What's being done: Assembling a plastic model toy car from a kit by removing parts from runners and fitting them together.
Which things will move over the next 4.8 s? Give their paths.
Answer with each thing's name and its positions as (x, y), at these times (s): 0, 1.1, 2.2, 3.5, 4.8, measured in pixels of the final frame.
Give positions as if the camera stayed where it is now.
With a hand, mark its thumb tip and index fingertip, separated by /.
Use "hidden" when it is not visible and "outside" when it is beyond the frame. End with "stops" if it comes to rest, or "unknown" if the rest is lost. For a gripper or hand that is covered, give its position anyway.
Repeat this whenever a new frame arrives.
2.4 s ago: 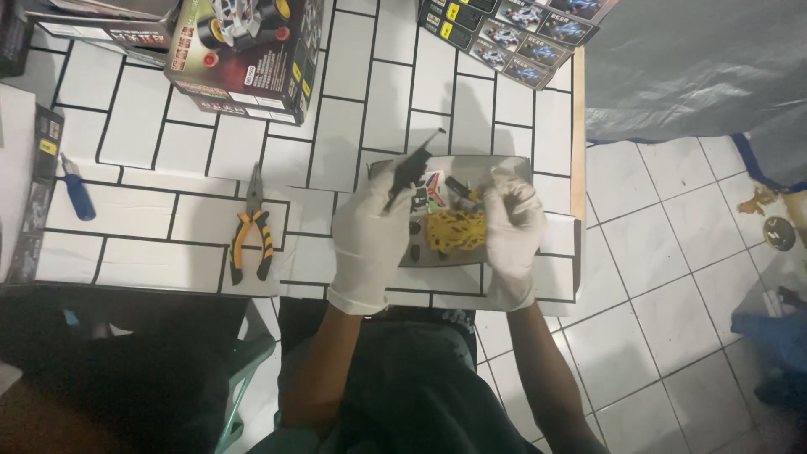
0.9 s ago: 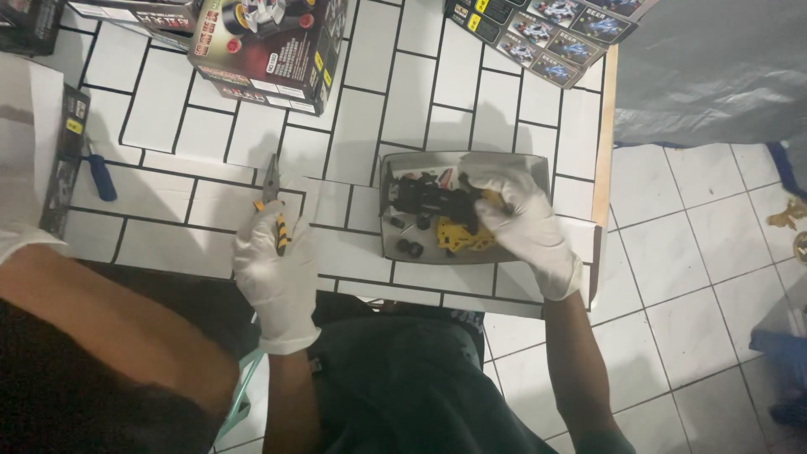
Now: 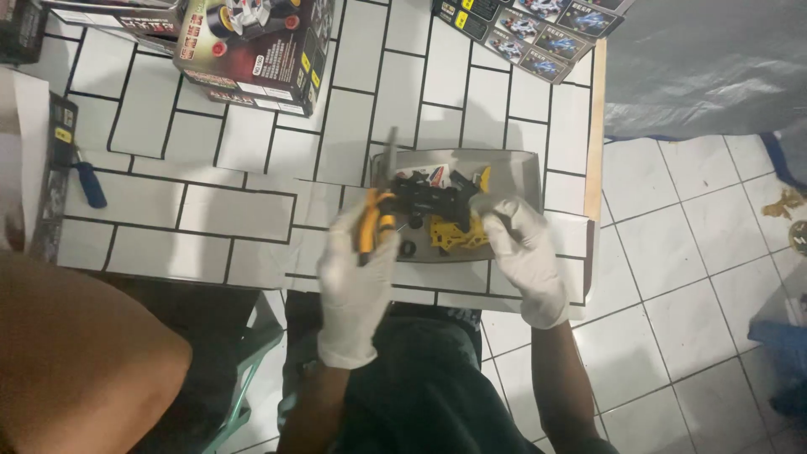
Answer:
orange and black pliers: (382, 199) (575, 212) (530, 237) (431, 290) (411, 289)
small silver and blue motor: hidden hidden (486, 160) (404, 258) (373, 249)
left hand: (395, 231)/(370, 193) (488, 192)/(475, 194) (503, 151)/(490, 141) (420, 264)/(405, 234) (393, 253)/(384, 235)
right hand: (475, 214)/(474, 208) (551, 226)/(543, 235) (513, 260)/(508, 252) (421, 312)/(417, 294) (413, 326)/(404, 295)

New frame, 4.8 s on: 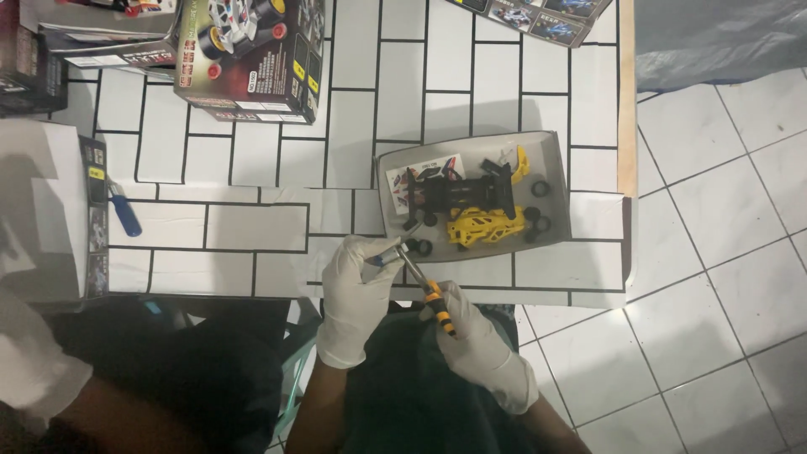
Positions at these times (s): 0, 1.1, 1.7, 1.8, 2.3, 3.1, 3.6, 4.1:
orange and black pliers: (430, 291) (427, 289) (431, 285) (432, 283) (433, 283) (584, 273) (592, 256) (557, 267)
small silver and blue motor: (383, 257) (391, 250) (397, 247) (395, 245) (406, 256) (450, 226) (443, 228) (436, 230)
left hand: (405, 258)/(393, 242) (406, 252)/(398, 240) (413, 249)/(406, 229) (413, 249)/(406, 228) (419, 251)/(408, 238) (462, 232)/(441, 222) (467, 272)/(458, 254) (559, 306)/(539, 252)
right hand: (438, 326)/(425, 296) (426, 321)/(420, 317) (426, 316)/(424, 312) (429, 314)/(426, 305) (425, 313)/(422, 304) (562, 287)/(552, 281) (564, 269)/(558, 264) (580, 287)/(544, 289)

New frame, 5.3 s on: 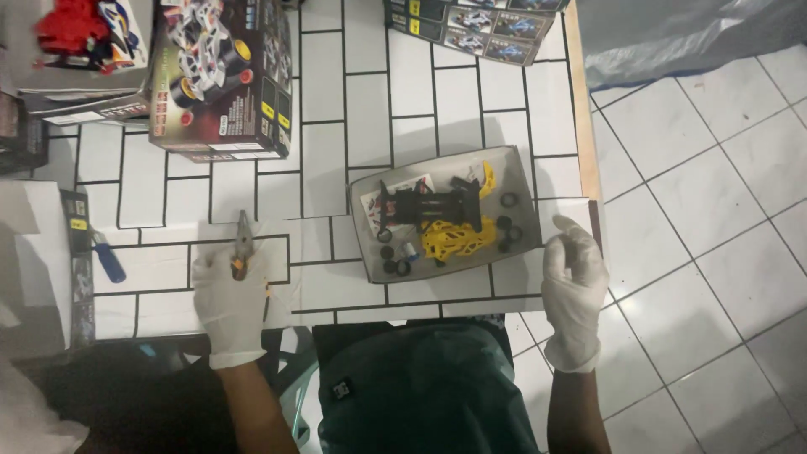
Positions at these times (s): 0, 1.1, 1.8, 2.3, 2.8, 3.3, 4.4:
grey cardboard box tray: (443, 214) (437, 213) (438, 211) (441, 212) (452, 211) (452, 204) (458, 201)
box lid printed with a white race car: hidden hidden hidden hidden (554, 219) (546, 198) (550, 197)
left hand: (260, 255)/(233, 254) (425, 269)/(353, 224) (427, 271)/(353, 225) (429, 273)/(356, 226) (431, 273)/(353, 223) (433, 270)/(358, 217) (359, 177)/(360, 159)
right hand: (552, 240)/(557, 219) (520, 243)/(530, 212) (517, 211)/(521, 210) (526, 213)/(528, 216) (553, 206)/(549, 215) (543, 207)/(548, 188) (532, 208)/(531, 178)

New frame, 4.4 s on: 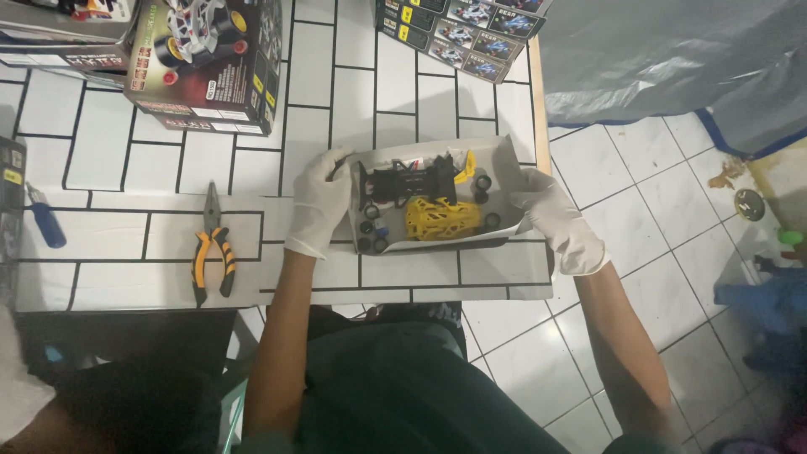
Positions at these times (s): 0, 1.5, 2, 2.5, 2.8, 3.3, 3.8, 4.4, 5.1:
grey cardboard box tray: (436, 195) (389, 214) (412, 251) (406, 209) (398, 223) (335, 189) hidden hidden hidden
box lid printed with a white race car: (520, 195) (489, 177) (424, 112) (427, 162) (428, 178) (417, 181) (409, 178) stops
left hand: (348, 161)/(349, 145) (311, 223)/(306, 214) (319, 245)/(313, 242) (326, 172)/(317, 178) (326, 210)/(319, 210) (343, 203)/(333, 197) (333, 206)/(333, 201) (341, 224)/(333, 219) (337, 212)/(310, 202)
right hand: (504, 204)/(504, 178) (483, 124)/(487, 118) (516, 88)/(512, 76) (504, 216)/(506, 182) (497, 245)/(497, 224) (486, 244)/(483, 238) (469, 223)/(485, 194) (468, 223)/(479, 195) (467, 223)/(480, 199)

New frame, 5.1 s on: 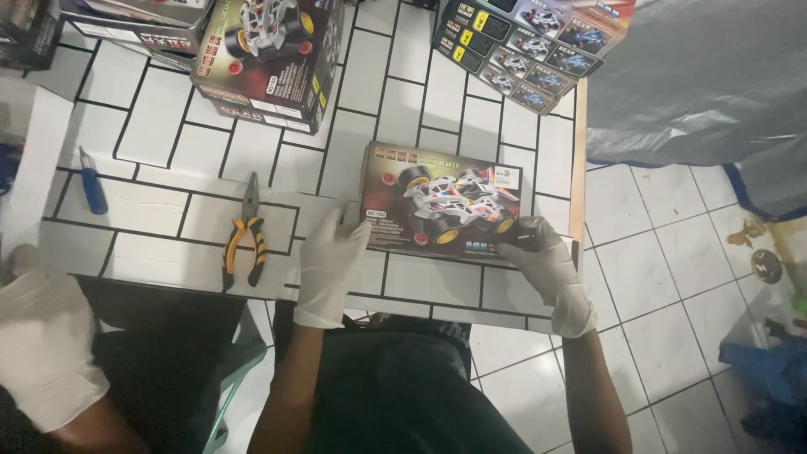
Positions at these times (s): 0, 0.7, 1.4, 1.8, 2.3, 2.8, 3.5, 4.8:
box lid printed with a white race car: (443, 202) (451, 207) (493, 231) (493, 237) (485, 221) (483, 227) (479, 211) (441, 189)
left hand: (375, 221)/(347, 206) (381, 171)/(372, 155) (434, 202)/(433, 181) (428, 203)/(437, 180) (418, 185)/(418, 168) (409, 174)/(408, 156) (431, 205)/(417, 196) (398, 224)/(381, 209)
right hand: (497, 249)/(512, 226) (512, 177)/(522, 173) (521, 179)/(514, 184) (520, 181)/(512, 187) (520, 179)/(513, 184) (513, 178)/(513, 181) (543, 170)/(536, 176) (517, 189)/(519, 179)

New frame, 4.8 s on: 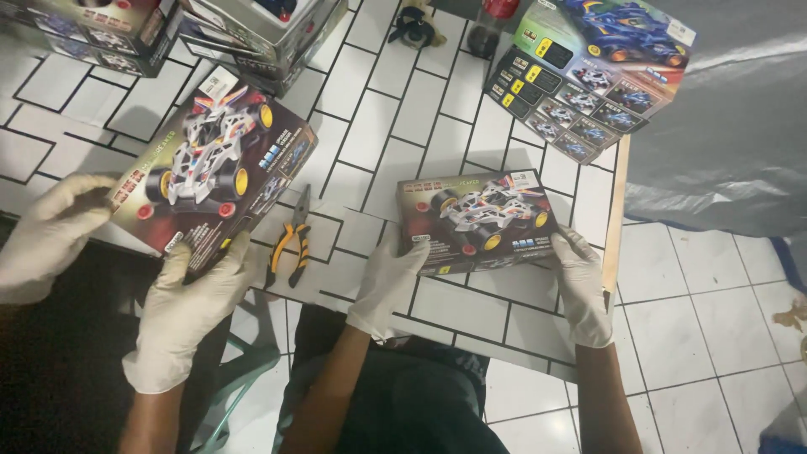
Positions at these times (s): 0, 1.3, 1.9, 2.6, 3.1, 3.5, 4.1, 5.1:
box lid printed with a white race car: (478, 221) (471, 217) (469, 207) (437, 178) (410, 156) (347, 149) (316, 162) (341, 65)
left hand: (436, 247)/(420, 231) (426, 256)/(414, 236) (424, 253)/(412, 231) (414, 224)/(393, 219) (426, 285)/(417, 266) (425, 298)/(427, 287) (397, 285)/(407, 280) (392, 285)/(407, 285)
right hand: (552, 230)/(554, 221) (551, 225)/(553, 221) (544, 210)/(548, 201) (497, 192)/(520, 190) (445, 172)/(459, 165) (380, 144)/(381, 133) (351, 135)/(339, 125) (361, 83)/(381, 73)

